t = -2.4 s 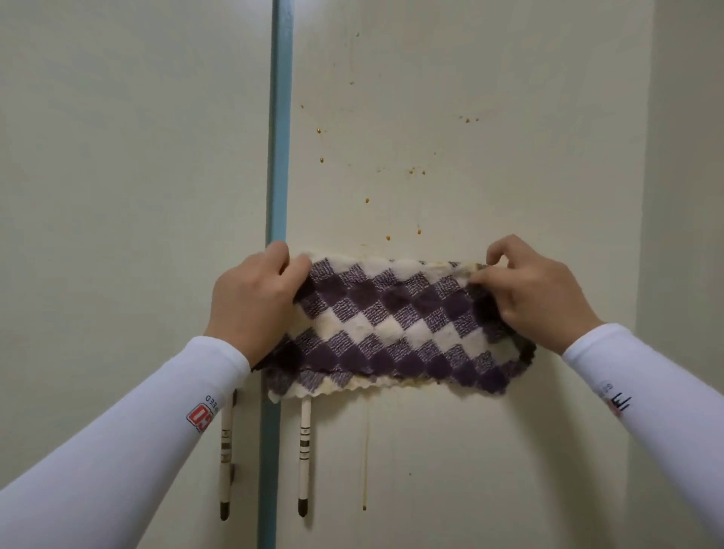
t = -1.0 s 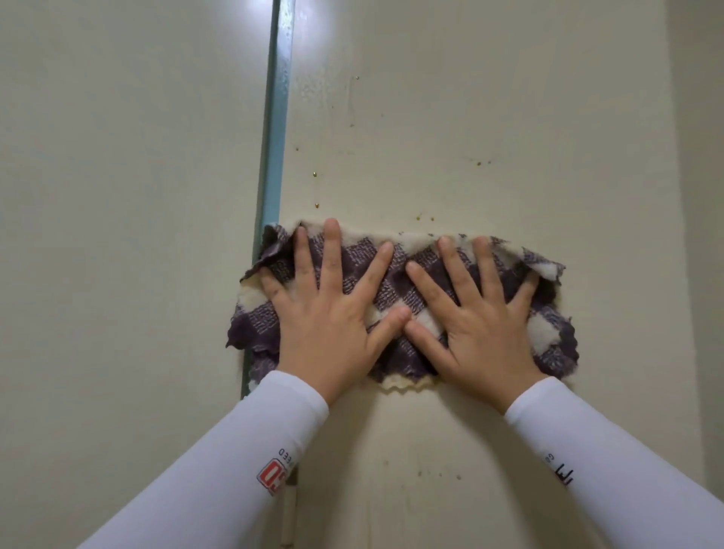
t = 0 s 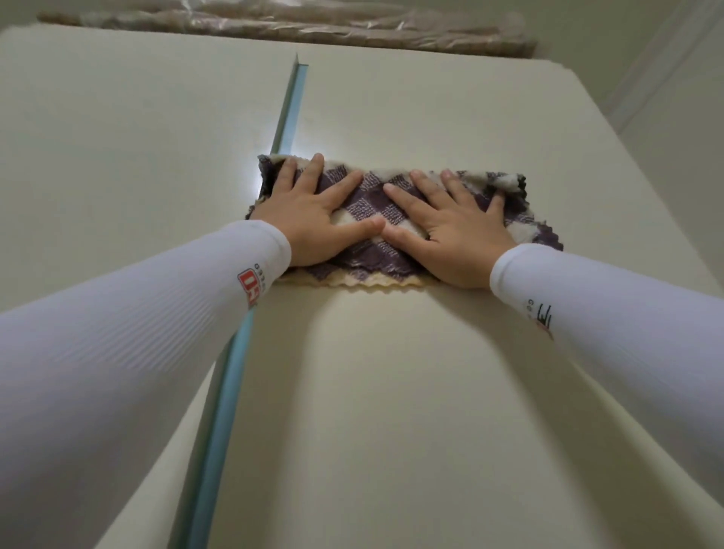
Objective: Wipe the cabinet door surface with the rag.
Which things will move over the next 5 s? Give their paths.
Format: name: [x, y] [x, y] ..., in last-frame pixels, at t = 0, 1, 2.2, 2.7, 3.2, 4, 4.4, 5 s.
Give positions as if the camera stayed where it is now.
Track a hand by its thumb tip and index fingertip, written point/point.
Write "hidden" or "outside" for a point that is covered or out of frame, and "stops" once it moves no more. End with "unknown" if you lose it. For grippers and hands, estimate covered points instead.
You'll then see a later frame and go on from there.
purple and cream checkered rag: [394, 224] [446, 161] [368, 158] [543, 202] [586, 261] [420, 266] [404, 322] [423, 312]
left hand: [381, 221]/[361, 167] [454, 156]/[424, 120] [349, 160]/[317, 118] [550, 220]/[514, 158] [586, 273]/[542, 209] [393, 272]/[364, 203] [380, 341]/[352, 244] [439, 314]/[362, 232]
right hand: [384, 222]/[384, 181] [451, 158]/[456, 127] [370, 146]/[367, 119] [552, 198]/[553, 162] [600, 261]/[598, 214] [417, 261]/[430, 212] [409, 316]/[429, 258] [445, 316]/[432, 245]

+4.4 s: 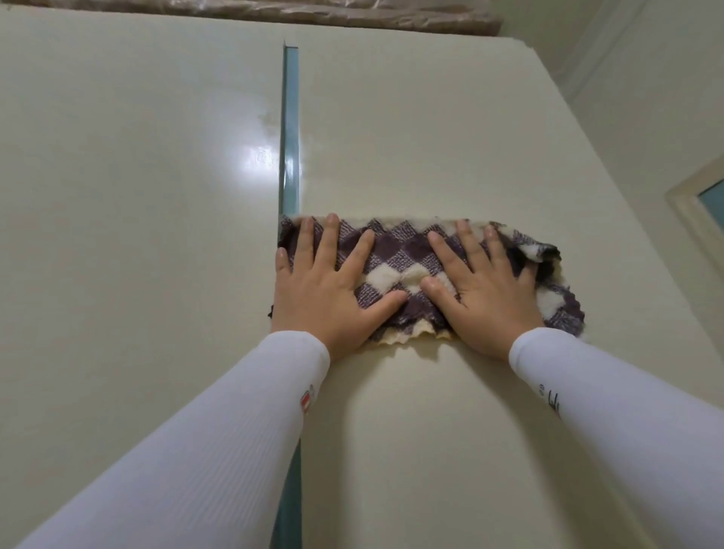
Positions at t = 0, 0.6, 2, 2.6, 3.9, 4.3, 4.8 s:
purple and cream checkered rag: [419, 278] [432, 270] [593, 322] [492, 355] [458, 455] outside outside
left hand: [407, 292]/[371, 219] [447, 269]/[375, 209] [608, 330]/[552, 254] [496, 363]/[445, 292] [452, 458]/[382, 383] outside/[445, 507] outside
right hand: [422, 274]/[432, 227] [452, 270]/[434, 216] [606, 329]/[597, 271] [501, 358]/[491, 294] [463, 459]/[456, 380] outside/[511, 516] outside

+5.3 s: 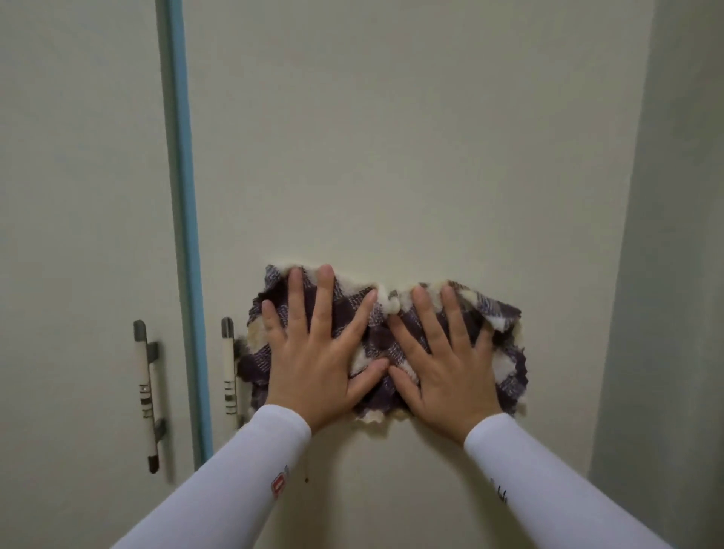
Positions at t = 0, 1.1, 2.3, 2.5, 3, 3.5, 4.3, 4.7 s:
purple and cream checkered rag: [385, 349] [503, 210] [513, 125] [507, 57] [485, 113] [400, 398] [373, 373] [357, 499]
left hand: [385, 348]/[369, 283] [517, 207]/[502, 138] [531, 125]/[515, 51] [524, 52]/outside [506, 109]/[488, 21] [393, 407]/[373, 337] [359, 380]/[338, 318] [341, 510]/[323, 445]
right hand: [389, 357]/[392, 300] [523, 211]/[542, 156] [535, 131]/[550, 52] [527, 62]/outside [499, 126]/[512, 61] [410, 410]/[421, 350] [387, 383]/[385, 324] [376, 518]/[370, 458]

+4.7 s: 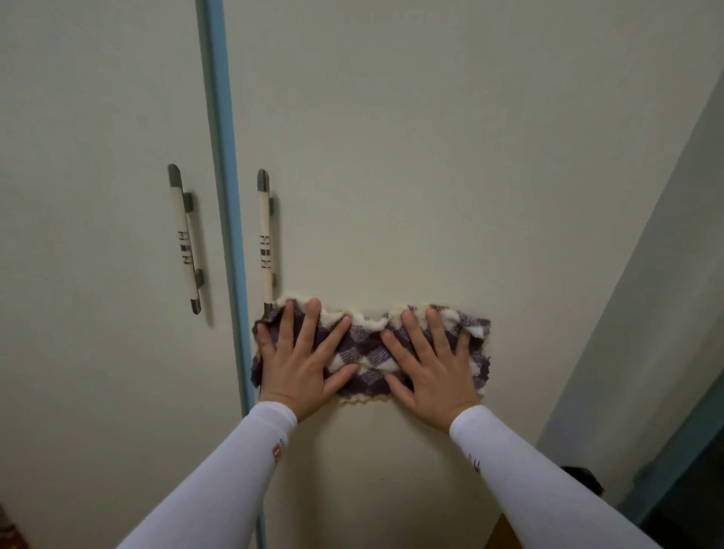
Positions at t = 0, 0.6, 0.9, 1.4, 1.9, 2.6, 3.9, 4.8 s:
purple and cream checkered rag: [371, 352] [349, 331] [387, 339] [510, 339] [503, 363] [322, 358] [388, 404] [468, 438]
left hand: [356, 359]/[344, 306] [335, 340]/[312, 289] [380, 354]/[362, 312] [505, 356]/[514, 305] [510, 385]/[506, 337] [276, 394]/[263, 337] [305, 429]/[257, 385] [302, 429]/[260, 387]
right hand: [384, 370]/[385, 321] [362, 337]/[349, 293] [402, 346]/[386, 306] [528, 359]/[532, 311] [497, 349]/[522, 315] [269, 378]/[275, 320] [352, 409]/[358, 361] [437, 429]/[480, 391]

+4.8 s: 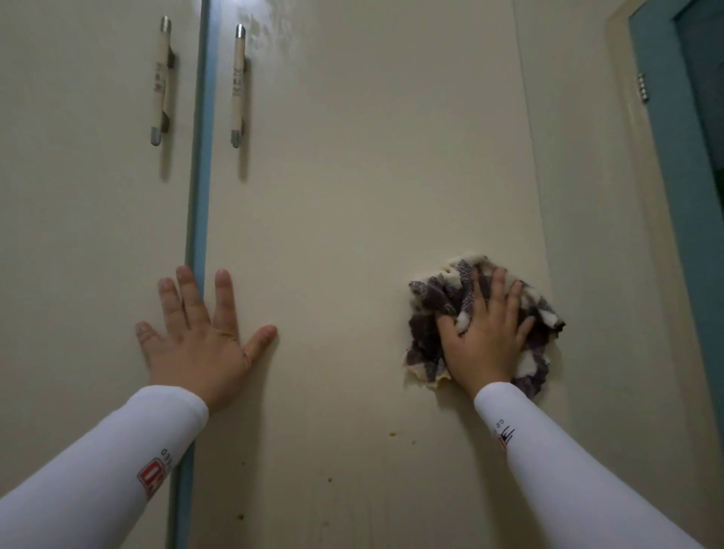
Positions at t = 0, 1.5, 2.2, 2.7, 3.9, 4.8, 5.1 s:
purple and cream checkered rag: [481, 325] [472, 374] [431, 441] [266, 451] [490, 524] outside outside
left hand: [270, 317]/[215, 263] [354, 379]/[328, 346] [311, 358]/[321, 303] [239, 410]/[242, 365] [306, 510]/[262, 419] [311, 499]/[268, 414] [242, 531]/[233, 440]
right hand: [441, 312]/[472, 268] [433, 372]/[450, 314] [384, 423]/[428, 375] [174, 468]/[231, 370] outside/[428, 482] outside outside

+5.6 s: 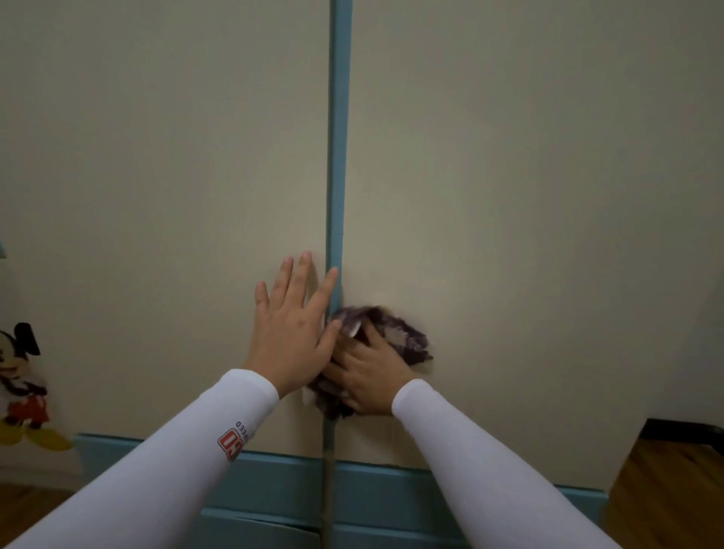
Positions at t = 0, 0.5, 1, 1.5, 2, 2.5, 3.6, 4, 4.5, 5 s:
purple and cream checkered rag: [366, 355] [369, 248] [370, 167] [380, 309] [391, 373] [570, 405] [459, 442] [369, 437] [367, 408] [362, 453]
left hand: [338, 316]/[329, 271] [343, 291]/[325, 231] [359, 275]/[343, 207] [366, 315]/[348, 243] [384, 366]/[366, 308] [415, 404]/[427, 330] [383, 381]/[413, 325] [339, 403]/[345, 340] [352, 393]/[350, 329] [333, 420]/[333, 350]
right hand: [338, 385]/[323, 350] [338, 272]/[332, 242] [340, 196]/[341, 161] [336, 333]/[327, 281] [358, 389]/[346, 345] [524, 412]/[538, 361] [417, 474]/[429, 414] [347, 471]/[321, 427] [334, 403]/[326, 372] [316, 481]/[318, 442]

